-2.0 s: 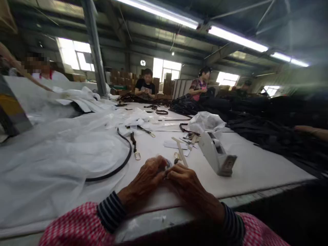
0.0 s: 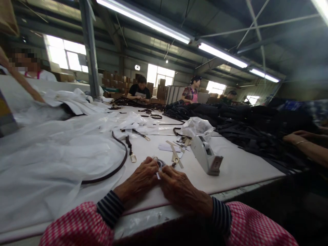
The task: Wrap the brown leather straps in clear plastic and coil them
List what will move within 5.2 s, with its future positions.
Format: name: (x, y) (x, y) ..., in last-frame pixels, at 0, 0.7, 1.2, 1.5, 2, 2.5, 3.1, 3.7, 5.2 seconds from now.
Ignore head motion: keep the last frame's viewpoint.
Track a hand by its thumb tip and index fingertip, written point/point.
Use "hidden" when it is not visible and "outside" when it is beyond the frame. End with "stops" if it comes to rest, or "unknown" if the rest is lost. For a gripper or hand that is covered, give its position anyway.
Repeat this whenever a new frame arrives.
coiled strap in clear plastic: (160, 167) (160, 169) (160, 167) (161, 170) (160, 170) (159, 169) (154, 161) (148, 159) (149, 169)
piece of clear tape: hidden hidden hidden hidden hidden (217, 152) (220, 155) (223, 172) hidden
left hand: (159, 175)/(159, 181) (160, 179)/(160, 178) (159, 178)/(159, 179) (158, 180)/(161, 175) (155, 179)/(159, 176) (155, 176)/(156, 175) (154, 168)/(154, 167) (152, 154)/(150, 159) (154, 157)/(152, 166)
right hand: (165, 184)/(157, 178) (167, 185)/(158, 175) (166, 186)/(159, 176) (200, 161)/(196, 154) (219, 154)/(221, 158) (220, 153)/(222, 155) (223, 156)/(226, 160) (221, 170)/(229, 176) (156, 157)/(161, 161)

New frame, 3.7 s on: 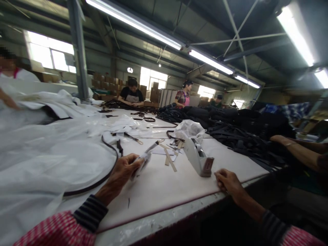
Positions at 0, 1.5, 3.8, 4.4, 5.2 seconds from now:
coiled strap in clear plastic: (140, 164) (141, 174) hidden hidden hidden
left hand: (144, 159)/(143, 164) (147, 162)/(144, 171) unknown
right hand: (213, 172)/(220, 177) (149, 161)/(154, 165) (151, 178)/(152, 181) (130, 152)/(130, 151) (121, 138)/(123, 138)

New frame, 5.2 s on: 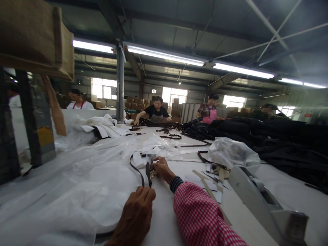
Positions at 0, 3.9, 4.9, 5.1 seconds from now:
brown leather strap with gold clasp: (149, 174) (153, 213) (149, 185) (151, 181)
left hand: (145, 203)/(155, 203) (149, 101)/(141, 86) (146, 185)/(150, 178) (148, 185)/(152, 179)
right hand: (152, 161)/(154, 160) (216, 99)/(211, 98) (170, 169)/(169, 165) (191, 158)/(193, 155)

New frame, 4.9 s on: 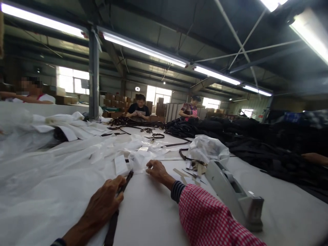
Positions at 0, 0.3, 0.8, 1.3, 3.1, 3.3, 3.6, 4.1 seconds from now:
brown leather strap with gold clasp: (121, 193) (123, 187) (121, 192) (117, 207) (123, 202) stops
brown leather strap with gold clasp: (182, 154) (185, 153) (180, 144) (155, 177) stops
right hand: (149, 170)/(148, 166) (171, 156)/(173, 153) (167, 148)/(168, 146) (135, 159)/(138, 161) unknown

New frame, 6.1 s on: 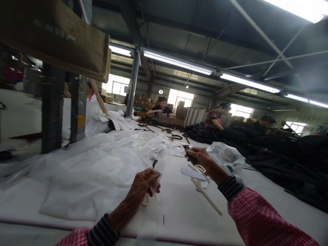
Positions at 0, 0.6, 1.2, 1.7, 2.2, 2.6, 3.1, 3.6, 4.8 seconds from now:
brown leather strap with gold clasp: (191, 154) (174, 217) (154, 223) outside (127, 242) (125, 226) (136, 215) (148, 206) (137, 229)
clear plastic sleeve: (155, 188) outside outside outside outside outside outside outside outside
left hand: (162, 174)/(160, 180) outside outside outside outside outside (98, 216)/(126, 217) (116, 214)/(134, 204) outside
right hand: (186, 150)/(188, 156) (174, 223)/(174, 216) (148, 236)/(148, 235) outside (136, 218)/(131, 218) (122, 213)/(122, 210) (109, 234)/(118, 234) (127, 224)/(129, 228) outside

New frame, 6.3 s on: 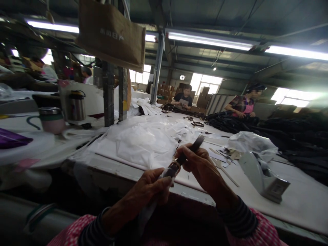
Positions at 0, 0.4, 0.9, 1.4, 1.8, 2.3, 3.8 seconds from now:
brown leather strap with gold clasp: (182, 159) (186, 158) (186, 139) (188, 135) (194, 121) (200, 110) (200, 89)
clear plastic sleeve: (149, 208) (159, 197) (162, 178) (157, 179) (171, 174) (168, 169) (174, 155)
left hand: (172, 177)/(171, 184) (180, 163)/(180, 175) (184, 132)/(184, 145) (183, 134)/(181, 146) (190, 120)/(186, 132) (195, 110)/(191, 119) (204, 73)/(212, 78)
right hand: (183, 147)/(179, 153) (193, 141)/(183, 147) (198, 120)/(183, 120) (203, 116)/(188, 119) (206, 103)/(193, 105) (211, 91)/(195, 100) (215, 44)/(206, 65)

